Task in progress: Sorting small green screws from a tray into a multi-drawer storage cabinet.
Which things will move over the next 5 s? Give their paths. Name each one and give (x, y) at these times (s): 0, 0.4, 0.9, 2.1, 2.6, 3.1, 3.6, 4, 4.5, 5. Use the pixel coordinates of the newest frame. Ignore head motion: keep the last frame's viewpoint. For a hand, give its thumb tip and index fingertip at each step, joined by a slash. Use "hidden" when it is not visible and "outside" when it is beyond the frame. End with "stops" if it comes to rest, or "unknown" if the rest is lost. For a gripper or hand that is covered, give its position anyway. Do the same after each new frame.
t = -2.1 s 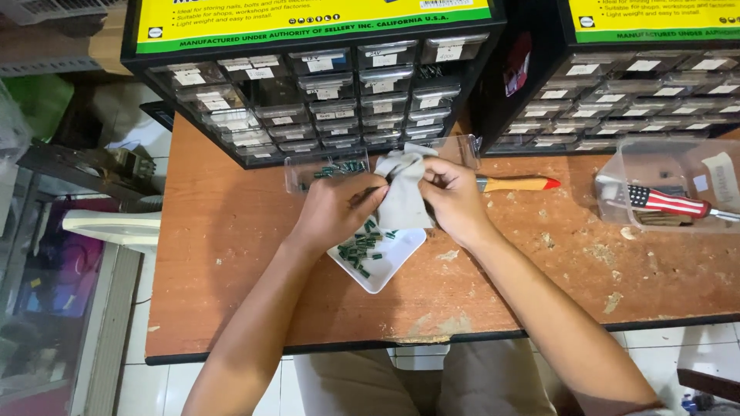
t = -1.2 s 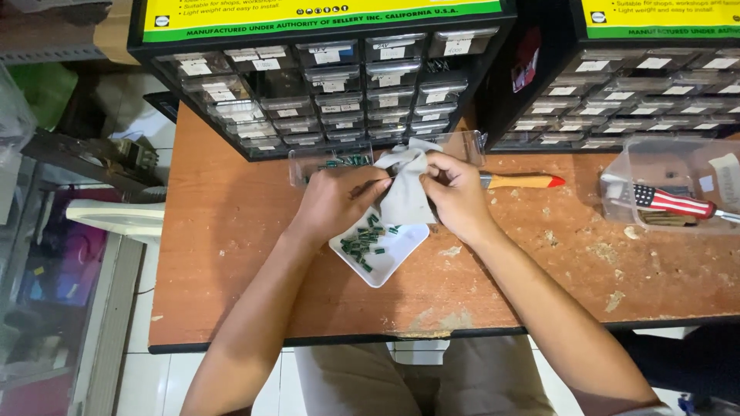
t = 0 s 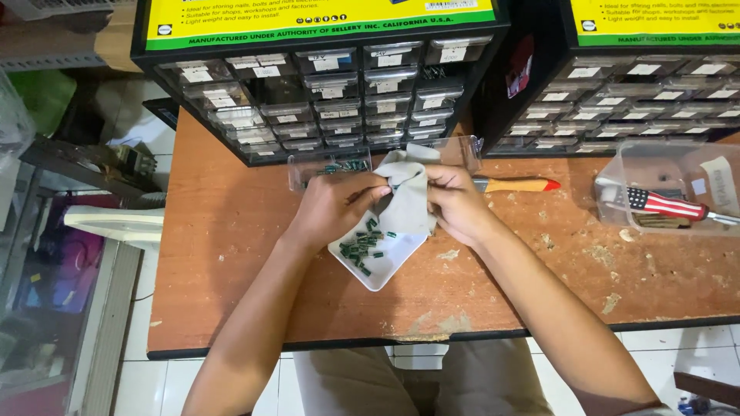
left hand: (382, 188)/(387, 184) (382, 190)/(385, 184) (379, 192)/(378, 189) (384, 195)/(387, 186) (394, 185)/(401, 173) (390, 199)/(386, 203) (380, 201)/(379, 194) (346, 162)/(339, 155) (353, 184)/(383, 173) (366, 172)/(389, 176)
right hand: (406, 185)/(399, 175) (404, 198)/(397, 181) (397, 194)/(402, 195) (417, 194)/(409, 178) (411, 199)/(404, 186) (406, 194)/(399, 177) (404, 183)/(396, 166) (419, 167)/(416, 155) (411, 176)/(408, 168) (404, 181)/(402, 175)

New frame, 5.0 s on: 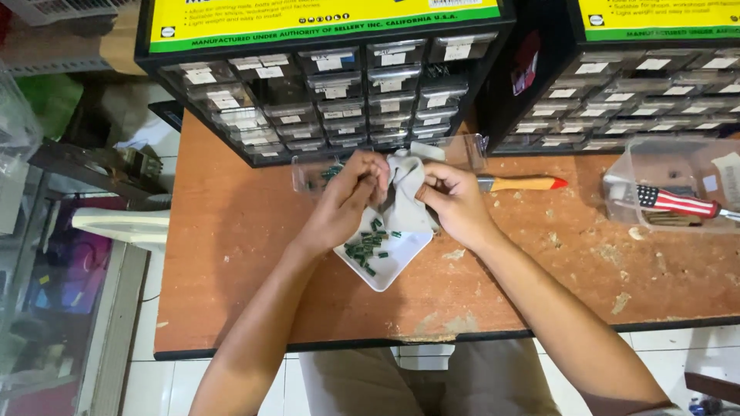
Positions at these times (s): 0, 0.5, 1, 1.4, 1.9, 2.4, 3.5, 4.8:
left hand: (368, 173)/(391, 177) (382, 173)/(378, 174) (388, 174)/(385, 177) (385, 174)/(389, 167) (388, 183)/(395, 175) stops

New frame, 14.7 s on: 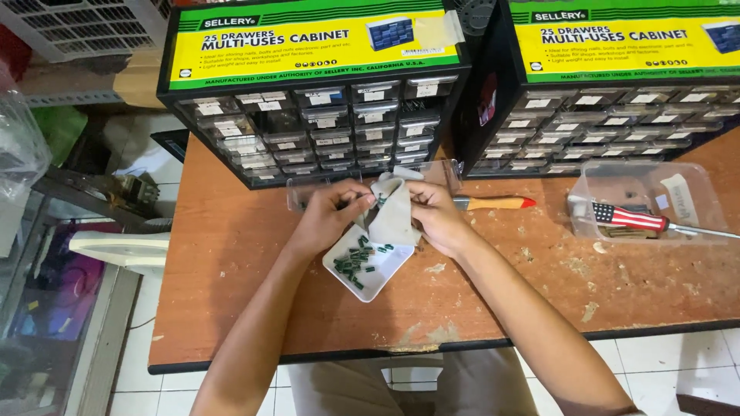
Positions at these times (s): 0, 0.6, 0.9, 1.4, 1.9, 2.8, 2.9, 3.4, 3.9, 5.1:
small green screw: (379, 200) (373, 198) (370, 199) (377, 203) (375, 201) (371, 198) (370, 198) (361, 192) (348, 174) hidden
left hand: (370, 198)/(374, 193) (372, 204)/(374, 191) (370, 204)/(375, 193) (373, 209)/(379, 195) (372, 209)/(379, 197) (366, 204)/(366, 193) (365, 203)/(366, 192) (367, 194)/(368, 184) (354, 178)/(361, 177) (325, 196)/(323, 184)
right hand: (391, 202)/(385, 189) (382, 198)/(395, 205) (393, 206)/(393, 204) (398, 211)/(386, 198) (400, 209)/(388, 194) (404, 199)/(394, 184) (403, 201)/(392, 186) (393, 219)/(383, 206) (396, 216)/(388, 207) (412, 179)/(410, 172)

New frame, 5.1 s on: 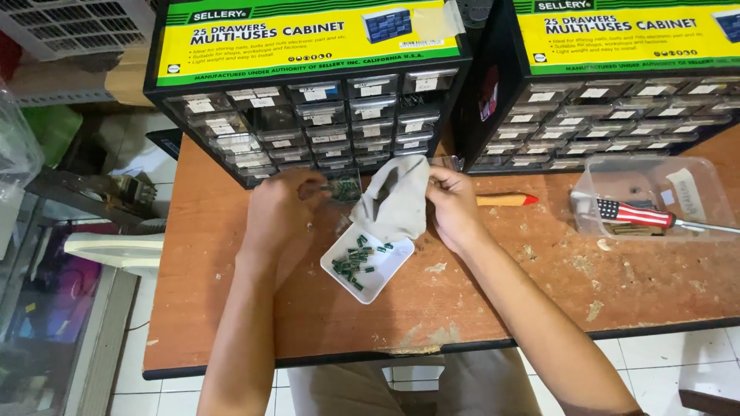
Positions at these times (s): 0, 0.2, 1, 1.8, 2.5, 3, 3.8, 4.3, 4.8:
small green screw: hidden hidden (375, 191) (381, 197) (384, 198) (384, 198) (386, 202) (397, 170) (386, 170)
left hand: (322, 196)/(320, 183) (316, 187)/(339, 175) (365, 192)/(385, 177) (373, 197)/(376, 184) (376, 198)/(372, 186) (377, 201)/(366, 198) (380, 206)/(383, 201) (392, 171)/(393, 166) (379, 173)/(378, 167)
right hand: (411, 178)/(409, 170) (411, 178)/(409, 170) (389, 193)/(384, 188) (389, 194)/(383, 186) (396, 200)/(389, 191) (396, 196)/(390, 185) (395, 198)/(387, 188) (406, 173)/(402, 162) (408, 169)/(402, 155)

